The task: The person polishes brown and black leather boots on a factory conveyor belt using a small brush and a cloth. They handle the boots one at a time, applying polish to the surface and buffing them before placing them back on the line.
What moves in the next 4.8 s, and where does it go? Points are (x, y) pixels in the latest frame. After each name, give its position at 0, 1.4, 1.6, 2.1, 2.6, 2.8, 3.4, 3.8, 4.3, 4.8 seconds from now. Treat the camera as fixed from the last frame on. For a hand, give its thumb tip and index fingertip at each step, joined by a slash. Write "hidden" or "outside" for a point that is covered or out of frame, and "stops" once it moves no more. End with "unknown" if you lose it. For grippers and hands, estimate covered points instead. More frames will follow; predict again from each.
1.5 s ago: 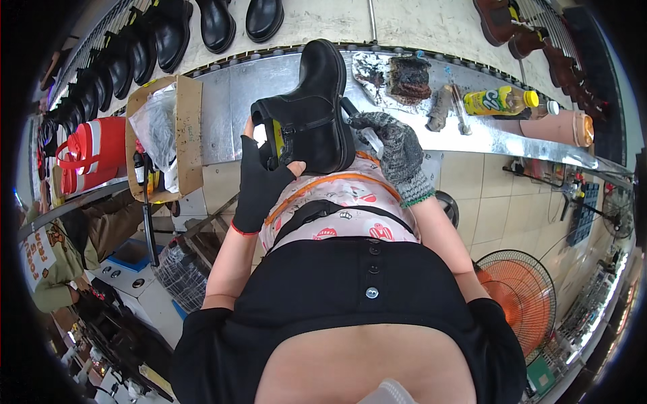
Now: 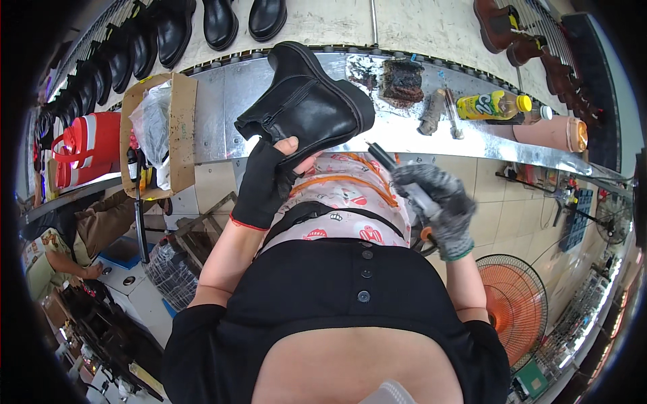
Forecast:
black leather ankle boot: (303, 109) (255, 125) (252, 120) (256, 108) (265, 78) (316, 18) outside stops
black leather ankle boot: (267, 17) (267, 17) (267, 17) (267, 17) (267, 17) (267, 17) (267, 17) outside (259, 6) (270, 91)
small black-tipped pen-like brush: (399, 176) (413, 134) (414, 124) (418, 122) (413, 121) (407, 124) hidden hidden hidden hidden
left hand: (290, 141)/(295, 125) (201, 151)/(206, 140) (198, 143)/(203, 129) (190, 120)/(188, 113) (239, 85)/(219, 66) (298, 3)/outside outside (305, 9)/outside (284, 26)/(258, 17) (303, 105)/(266, 83)
right hand: (421, 186)/(405, 172) (404, 127)/(407, 126) (399, 123)/(413, 115) (404, 124)/(411, 122) (392, 127)/(402, 121) (389, 129)/(396, 125) (385, 141)/(392, 136) (389, 139)/(407, 127) (390, 128)/(408, 112) (393, 112)/(406, 107)

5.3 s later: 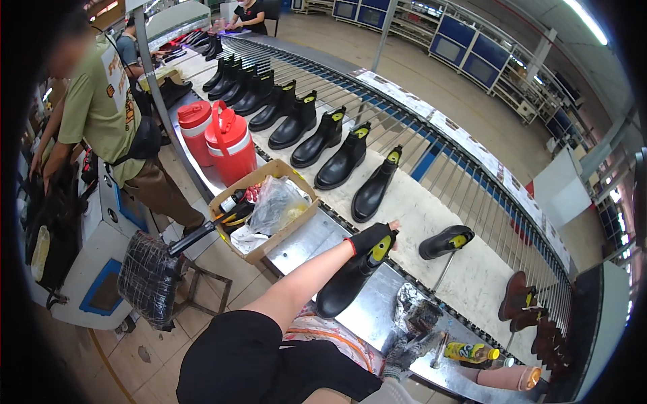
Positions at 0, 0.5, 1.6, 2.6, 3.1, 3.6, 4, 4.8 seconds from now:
black leather ankle boot: (354, 276) (343, 273) (380, 287) (384, 294) (370, 273) (352, 255) (349, 253) (356, 256)
small black-tipped pen-like brush: hidden hidden (424, 327) (419, 312) (400, 297) (372, 291) (371, 297) (376, 323)
left hand: (393, 220)/(395, 239) (348, 210)/(358, 230) (375, 235)/(365, 273) (386, 247)/(371, 280) (363, 205)/(361, 245) (335, 183)/(345, 219) (331, 182)/(345, 211) (356, 189)/(371, 186)
right hand: (404, 334)/(427, 332) (391, 352)/(405, 344) (414, 349)/(418, 338) (401, 345)/(413, 323) (391, 321)/(393, 304) (366, 309)/(366, 295) (377, 311)/(369, 301) (393, 324)/(377, 320)

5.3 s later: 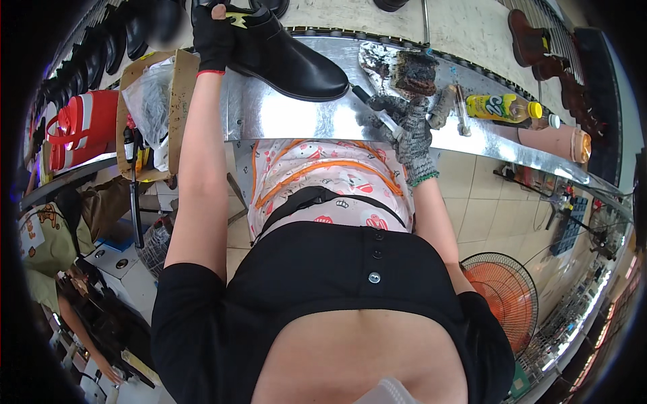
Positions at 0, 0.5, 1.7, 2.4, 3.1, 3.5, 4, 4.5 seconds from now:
black leather ankle boot: (278, 59) (282, 81) (330, 114) (351, 107) (335, 108) (326, 56) (342, 49) (321, 42)
small black-tipped pen-like brush: (378, 111) (385, 103) (377, 139) (410, 163) (424, 119) (423, 109) (427, 121) (412, 112)
left hand: (215, 7)/(212, 4) (233, 51)/(200, 52) (310, 149)/(311, 126) (316, 115)/(326, 110) (307, 133)/(310, 107) (288, 131)/(274, 84) (294, 129)/(281, 80) (271, 85)/(276, 61)
right hand: (418, 95)/(377, 103) (385, 109)/(393, 96) (390, 146)/(379, 133) (422, 190)/(411, 170) (419, 132)/(434, 112) (415, 127)/(433, 108) (408, 124)/(420, 119) (396, 115)/(404, 111)

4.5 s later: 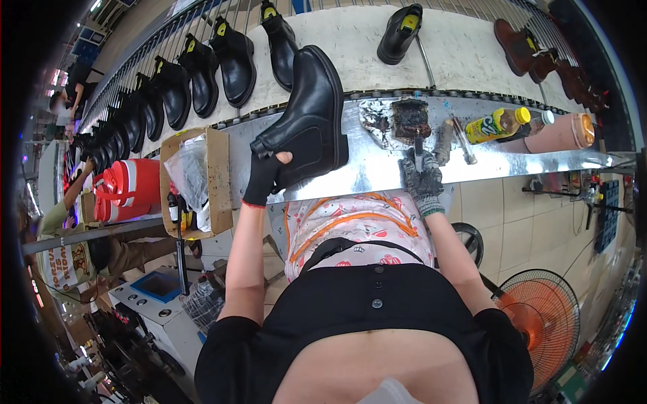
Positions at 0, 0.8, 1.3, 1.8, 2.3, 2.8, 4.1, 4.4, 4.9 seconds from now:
black leather ankle boot: (306, 123) (357, 43) stops
left hand: (290, 155)/(290, 133) (339, 72)/(319, 53) (337, 149)/(330, 128) (308, 137)/(295, 129) (300, 136)/(287, 128) (300, 129)/(280, 120) (291, 132)/(268, 123) (288, 131)/(268, 124) (342, 157)/(333, 130)

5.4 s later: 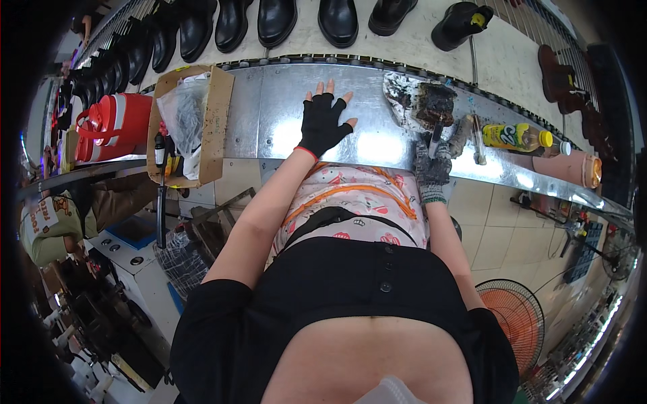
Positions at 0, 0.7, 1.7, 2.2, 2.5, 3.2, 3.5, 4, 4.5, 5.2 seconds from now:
black leather ankle boot: (338, 21) (338, 21) (338, 21) outside outside (326, 77) (338, 106) (325, 109) (324, 106) (316, 115)
small black-tipped pen-like brush: (435, 141) (434, 142) (432, 145) (430, 150) (429, 154) (428, 145) (431, 144) (432, 157) (441, 156) (423, 114)
left hand: (354, 120)/(351, 93) (350, 118)/(346, 90) (324, 80)/(299, 54) (364, 4)/outside (363, 9)/outside (323, 104)/(309, 76) (307, 95)/(297, 72) (301, 21)/(337, 46) (251, 32)/(284, 75) (259, 42)/(302, 97)
right hand: (419, 143)/(428, 139) (419, 145)/(428, 139) (417, 146)/(427, 140) (414, 152)/(421, 145) (415, 154)/(422, 148) (413, 147)/(420, 142) (417, 145)/(423, 139) (420, 160)/(440, 147) (428, 163)/(440, 154) (427, 160)/(423, 131)

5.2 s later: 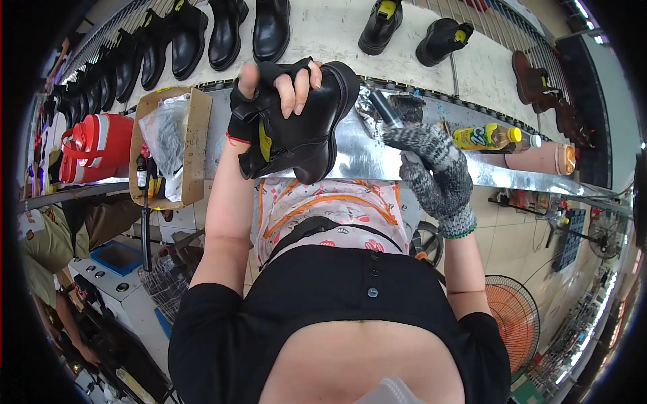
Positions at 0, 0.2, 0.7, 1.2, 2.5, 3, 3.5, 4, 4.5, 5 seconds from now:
black leather ankle boot: (299, 125) (300, 126) (302, 125) (284, 112) (264, 108) (265, 108) (273, 105) (280, 104) (283, 118) (301, 137)
small black-tipped pen-like brush: (394, 123) (382, 122) (379, 121) (349, 112) (327, 140) (345, 154) (358, 154) (370, 148) (377, 141) (372, 140)
left hand: (241, 63)/(281, 115) (241, 65)/(281, 116) (241, 66)/(282, 117) (220, 53)/(253, 94) (189, 64)/(223, 81) (189, 64)/(225, 71) (197, 62)/(227, 59) (224, 56)/(226, 58) (237, 87)/(207, 88) (272, 150)/(232, 131)
right hand: (401, 165)/(395, 139) (386, 174)/(385, 135) (382, 172)/(378, 133) (355, 153)/(348, 125) (342, 150)/(327, 144) (358, 161)/(344, 157) (368, 153)/(355, 154) (410, 130)/(371, 139) (405, 131)/(378, 133) (377, 141)/(371, 134)

